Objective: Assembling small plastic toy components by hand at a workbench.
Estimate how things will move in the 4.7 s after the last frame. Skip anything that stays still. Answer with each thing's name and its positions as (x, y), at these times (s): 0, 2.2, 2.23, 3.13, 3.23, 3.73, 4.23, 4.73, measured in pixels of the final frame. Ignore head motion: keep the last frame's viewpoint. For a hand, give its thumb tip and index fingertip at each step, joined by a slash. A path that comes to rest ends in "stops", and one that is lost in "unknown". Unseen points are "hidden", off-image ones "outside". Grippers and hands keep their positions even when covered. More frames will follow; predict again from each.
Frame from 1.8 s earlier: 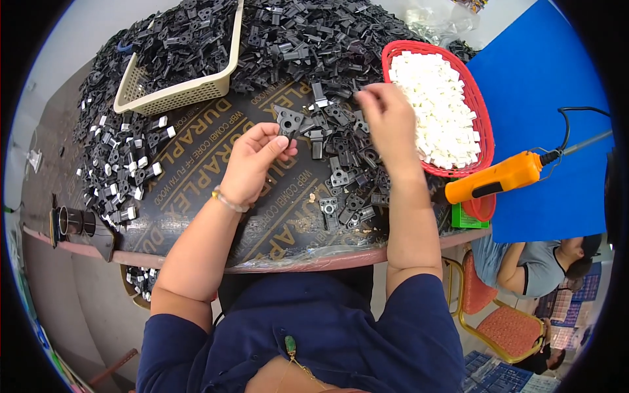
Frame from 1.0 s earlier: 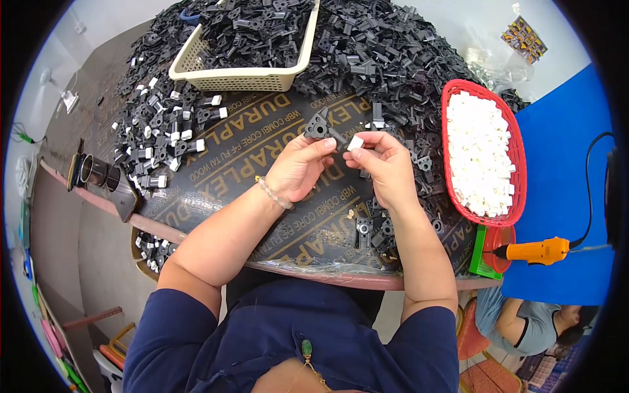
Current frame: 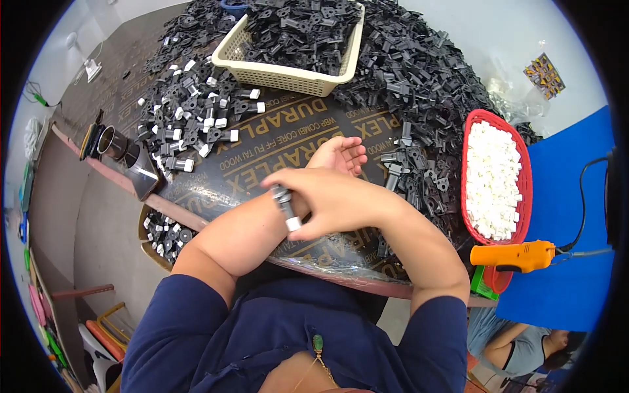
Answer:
black triangular plastic part: hidden (376, 153) (375, 153) (379, 162) (380, 161) (375, 145) (361, 144) (360, 142)
left hand: (348, 138)/(354, 141) (367, 152)/(374, 139) (366, 151)/(372, 139) (372, 169)/(374, 160) (372, 171)/(373, 164) (366, 157)/(367, 151) (368, 155)/(366, 132) (369, 153)/(363, 130)
right hand: (293, 232)/(267, 174) (378, 174)/(392, 141) (377, 175)/(391, 139) (386, 168)/(389, 155) (389, 166)/(390, 160) (483, 182)/(480, 178) (491, 186)/(489, 180) (447, 158)/(449, 143)

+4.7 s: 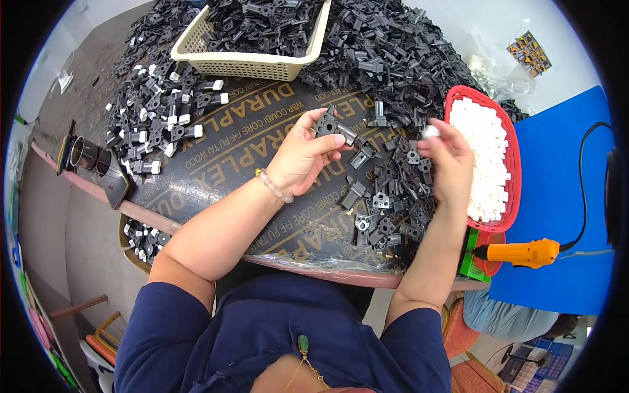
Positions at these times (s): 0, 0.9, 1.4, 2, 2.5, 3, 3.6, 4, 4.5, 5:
black triangular plastic part: (331, 126) (350, 141) (201, 224) hidden hidden hidden hidden hidden hidden hidden
small white plastic cap: (430, 133) (367, 161) (215, 247) hidden hidden hidden hidden hidden hidden hidden
black triangular plastic part: (379, 115) (379, 115) (379, 115) (356, 130) (336, 144) (325, 148) (348, 139) (347, 140) (357, 152) (332, 135)
left hand: (341, 137)/(335, 113) (348, 146)/(350, 126) (306, 113)/(322, 123) (347, 145)/(350, 140) (351, 158)/(338, 143) (336, 134)/(345, 131) (340, 137)/(351, 132) (343, 139)/(356, 133) (350, 168)/(351, 163) (331, 152)/(322, 128)
right hand: (430, 138)/(430, 123) (363, 164)/(357, 116) (214, 248)/(183, 195) (380, 132)/(374, 116) (376, 146)/(379, 140) (380, 174)/(388, 147) (357, 163)/(362, 136) (356, 167)/(359, 142) (369, 151)/(366, 146) (375, 168)/(369, 149)

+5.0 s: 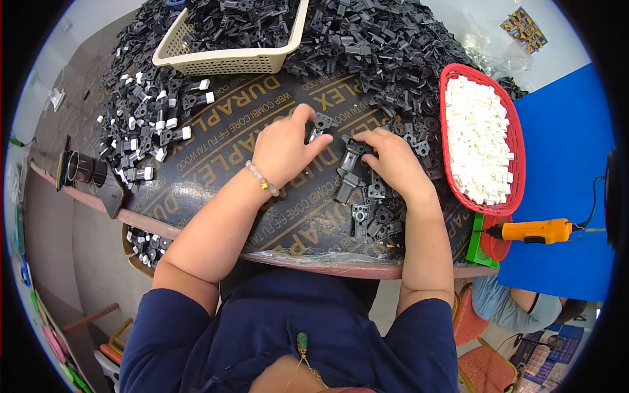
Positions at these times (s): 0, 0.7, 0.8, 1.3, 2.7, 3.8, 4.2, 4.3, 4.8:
black triangular plastic part: (356, 149) (349, 138) (342, 128) (347, 129) (342, 131) (344, 116) (344, 111) stops
black triangular plastic part: hidden hidden hidden hidden hidden (336, 124) (336, 128) (336, 129) (350, 139)
left hand: (321, 142)/(311, 118) (339, 138)/(338, 138) (333, 134)/(332, 131) (335, 137)/(335, 124) (335, 145)/(332, 135) (335, 130)/(338, 112) (335, 129)/(340, 110) (335, 131)/(341, 112) (346, 147)/(358, 133)
right hand: (369, 155)/(361, 135) (360, 140)/(371, 134) (346, 146)/(356, 138) (349, 153)/(359, 120) (360, 124)/(358, 117) (375, 145)/(376, 124) (364, 154)/(360, 128) (368, 154)/(366, 125) (359, 148)/(364, 120)

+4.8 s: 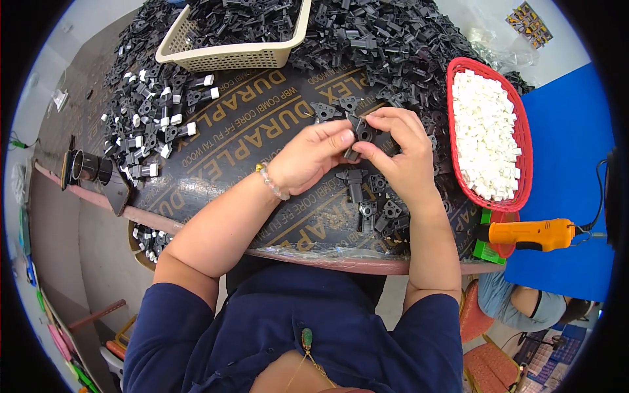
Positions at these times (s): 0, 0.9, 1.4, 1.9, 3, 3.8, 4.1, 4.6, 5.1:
black triangular plastic part: (324, 112) (324, 112) hidden hidden hidden (330, 117) (340, 117) (340, 113) (349, 122)
black triangular plastic part: (357, 133) (350, 129) (331, 111) (329, 116) (152, 84) hidden hidden hidden hidden
small white plastic cap: hidden hidden (401, 123) (356, 130) (164, 79) hidden hidden hidden hidden
left hand: (353, 141)/(366, 127) (350, 144)/(351, 134) (336, 126)/(328, 101) (338, 123)/(327, 109) (333, 114)/(334, 93) (321, 106)/(331, 101) (334, 118)/(337, 106) (335, 116)/(334, 99) (338, 121)/(333, 88)
right hand: (366, 143)/(372, 114) (471, 129)/(482, 125) (399, 127)/(398, 105) (354, 134)/(356, 114) (225, 99)/(232, 50) (465, 153)/(470, 147) (467, 144)/(474, 139) (363, 125)/(362, 118) (365, 140)/(351, 102)

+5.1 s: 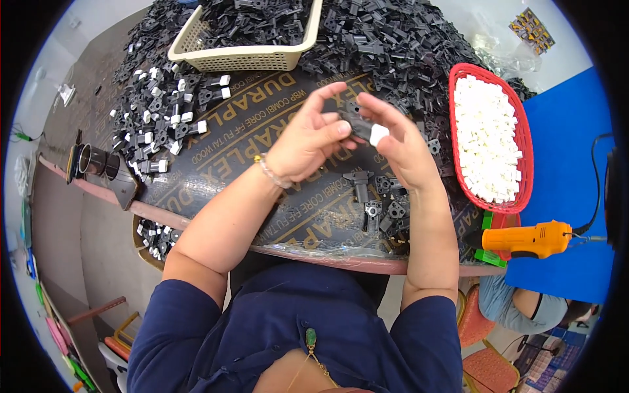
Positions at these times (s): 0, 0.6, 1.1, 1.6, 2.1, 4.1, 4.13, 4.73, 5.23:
black triangular plastic part: (358, 124) (195, 164) hidden hidden hidden hidden hidden hidden hidden
black triangular plastic part: (356, 108) (356, 108) (348, 117) (340, 126) (346, 125) hidden hidden hidden hidden
small white plastic cap: (378, 135) (198, 186) hidden hidden hidden hidden hidden hidden hidden
black triangular plastic part: (360, 184) (360, 184) (360, 184) (360, 184) (360, 184) (344, 124) (339, 121) (344, 133) (341, 118)
left hand: (348, 123)/(343, 92) (312, 99)/(330, 107) (317, 102)/(321, 96) (344, 124)/(343, 111) (342, 124)/(339, 114) (356, 143)/(357, 131) (354, 138)/(354, 125) (355, 142)/(354, 127) (337, 115)/(342, 103)
right hand: (373, 141)/(360, 106) (207, 198)/(192, 140) (353, 124)/(352, 96) (468, 130)/(470, 123) (450, 114)/(446, 104) (350, 134)/(347, 112) (373, 151)/(370, 129) (380, 144)/(388, 137) (360, 158)/(356, 122)

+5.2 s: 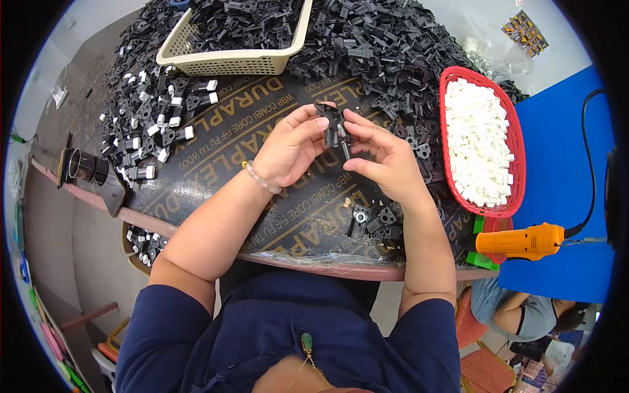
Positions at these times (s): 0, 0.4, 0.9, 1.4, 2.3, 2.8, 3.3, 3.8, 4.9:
black triangular plastic part: (329, 123) (343, 134) (353, 139) (346, 132) (319, 118) (346, 150) (197, 156) hidden hidden
small white plastic cap: hidden hidden hidden hidden (348, 133) (355, 173) (203, 181) hidden hidden
left hand: (325, 120)/(330, 108) (332, 131)/(336, 122) (344, 150)/(350, 134) (341, 148)/(345, 141) (333, 131)/(324, 110) (346, 155)/(357, 137) (317, 124)/(333, 124) (323, 118)/(336, 120) (318, 118)/(330, 117)
right hand: (347, 164)/(344, 127) (339, 163)/(356, 117) (361, 146)/(368, 127) (442, 126)/(448, 121) (351, 135)/(349, 125) (345, 182)/(348, 116) (209, 191)/(189, 126) (246, 60)/(243, 24) (265, 38)/(254, 29)

